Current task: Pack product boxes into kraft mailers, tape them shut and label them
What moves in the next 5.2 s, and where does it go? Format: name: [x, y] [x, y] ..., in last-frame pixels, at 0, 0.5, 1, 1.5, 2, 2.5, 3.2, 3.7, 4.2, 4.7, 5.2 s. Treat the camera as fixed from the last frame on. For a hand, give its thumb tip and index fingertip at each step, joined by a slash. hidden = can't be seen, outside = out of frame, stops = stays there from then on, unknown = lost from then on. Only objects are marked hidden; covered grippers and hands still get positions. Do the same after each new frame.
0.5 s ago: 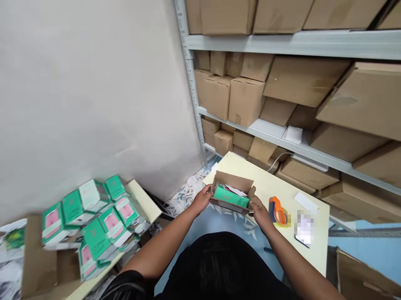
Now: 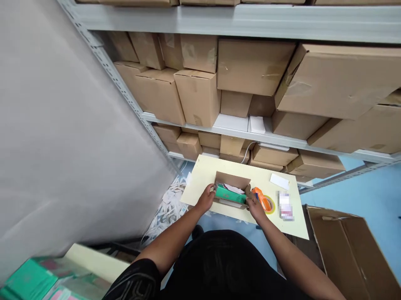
orange and blue tape dispenser: [263, 201] [263, 201] [263, 201] [263, 201] [261, 199] [261, 198] [256, 191] [231, 187] [226, 185] [223, 184] [243, 184]
left hand: [214, 191]/[215, 184] [219, 190]/[220, 187] [219, 169]/[220, 167] [218, 180]/[220, 179] [220, 183]/[220, 185] [220, 185]/[223, 183] [224, 185]/[228, 186] [221, 178]/[221, 183] [209, 180]/[211, 182] [213, 189]/[214, 177] [220, 194]/[218, 180]

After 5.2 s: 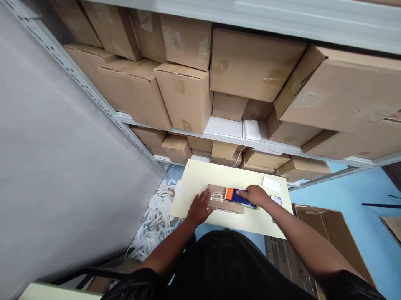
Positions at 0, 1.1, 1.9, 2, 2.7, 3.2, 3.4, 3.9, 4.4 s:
kraft mailer box: [225, 199] [224, 198] [223, 198] [223, 197] [224, 196] [226, 195] [223, 192] [223, 192] [223, 188]
orange and blue tape dispenser: [239, 197] [259, 216] [256, 204] [256, 204] [256, 202] [253, 207] [248, 224] [255, 232] [249, 238]
left hand: [214, 207]/[212, 191] [214, 206]/[211, 190] [212, 207]/[208, 193] [212, 204]/[208, 193] [209, 196]/[208, 193] [235, 199]/[235, 199] [250, 205]/[246, 207] [254, 218]/[250, 218] [248, 204]/[248, 202]
right hand: [238, 193]/[248, 199] [263, 214]/[261, 222] [238, 213]/[238, 203] [239, 209]/[238, 203] [249, 203]/[250, 204] [254, 212]/[255, 216] [255, 225]/[256, 237] [261, 236]/[258, 245] [256, 232]/[246, 238]

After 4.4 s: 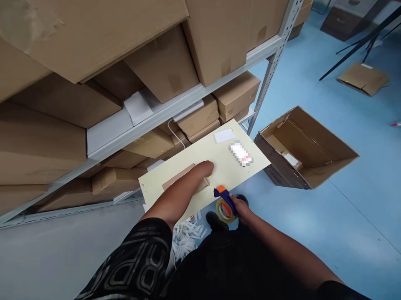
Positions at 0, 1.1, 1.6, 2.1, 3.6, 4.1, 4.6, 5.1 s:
kraft mailer box: [184, 180] [186, 191] [183, 189] [184, 185] [183, 185] [180, 185] stops
orange and blue tape dispenser: [226, 204] hidden [200, 176] [222, 210] [203, 184] [210, 198] [207, 188] [210, 187]
left hand: [212, 175]/[210, 174] [174, 211]/[171, 191] [193, 209]/[182, 191] [195, 200]/[180, 186] [189, 209]/[179, 192] [187, 202]/[176, 187] [190, 208]/[181, 193] [182, 199]/[167, 186]

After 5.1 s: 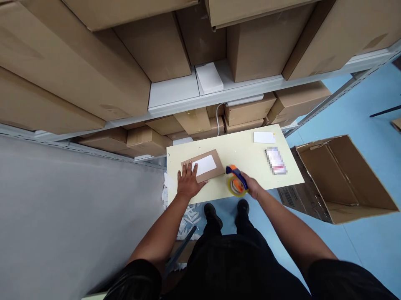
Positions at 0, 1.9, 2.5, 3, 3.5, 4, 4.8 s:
kraft mailer box: [203, 167] [206, 169] [207, 170] [206, 172] [201, 174] [201, 172] [210, 172]
orange and blue tape dispenser: [237, 181] [237, 205] [250, 169] [226, 132] [165, 92] [166, 88] [166, 88]
left hand: [207, 181]/[196, 164] [219, 185]/[210, 168] [219, 186]/[210, 168] [219, 189]/[209, 170] [214, 189]/[209, 171] [198, 170]/[200, 165] [191, 184]/[195, 183]
right hand: [240, 173]/[236, 178] [237, 196]/[236, 200] [254, 170]/[256, 177] [233, 134]/[236, 143] [166, 97]/[176, 95] [207, 139]/[208, 136] [232, 176]/[229, 172]

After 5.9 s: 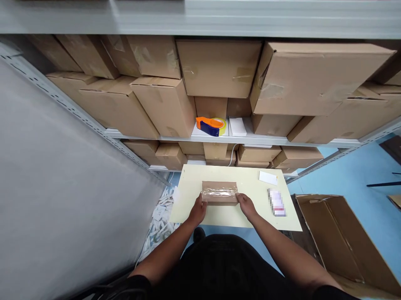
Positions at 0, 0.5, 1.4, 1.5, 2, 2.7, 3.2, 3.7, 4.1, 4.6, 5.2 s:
kraft mailer box: [219, 193] [221, 193] [220, 193] [218, 192] [226, 194] [226, 198] stops
white shipping label: [268, 178] [268, 178] [268, 178] [268, 178] [268, 178] [268, 178] [268, 178] [268, 175] [269, 174] [258, 166] [255, 168]
left hand: [206, 199]/[203, 192] [205, 201]/[205, 194] [203, 200]/[203, 192] [202, 200]/[203, 192] [213, 200]/[213, 192] [231, 178]/[232, 180] [263, 179]/[264, 178] [260, 176]/[261, 178] [262, 176]/[262, 177] [258, 173]/[257, 171] [254, 162]/[252, 165]
right hand: [237, 194]/[235, 196] [235, 196]/[236, 200] [235, 197]/[236, 200] [234, 197]/[235, 200] [245, 194]/[247, 200] [252, 199]/[252, 205] [263, 203]/[260, 206] [268, 204]/[265, 207] [268, 204]/[265, 206] [271, 184]/[268, 184] [261, 176]/[260, 169]

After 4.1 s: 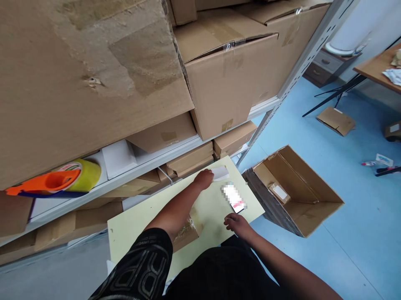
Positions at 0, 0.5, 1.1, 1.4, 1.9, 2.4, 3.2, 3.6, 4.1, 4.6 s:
white shipping label: [219, 172] [205, 170] [201, 177] [196, 182] [170, 189] [118, 274] outside outside outside outside
left hand: [212, 182]/[212, 182] [207, 179]/[207, 177] [196, 171]/[196, 175] [190, 183]/[190, 185] [166, 204]/[167, 208] outside outside outside outside outside
right hand: [226, 220]/[224, 222] [221, 191]/[220, 190] [212, 180]/[208, 171] [213, 181]/[208, 170] [190, 196]/[189, 195] outside/[100, 271] outside outside outside outside

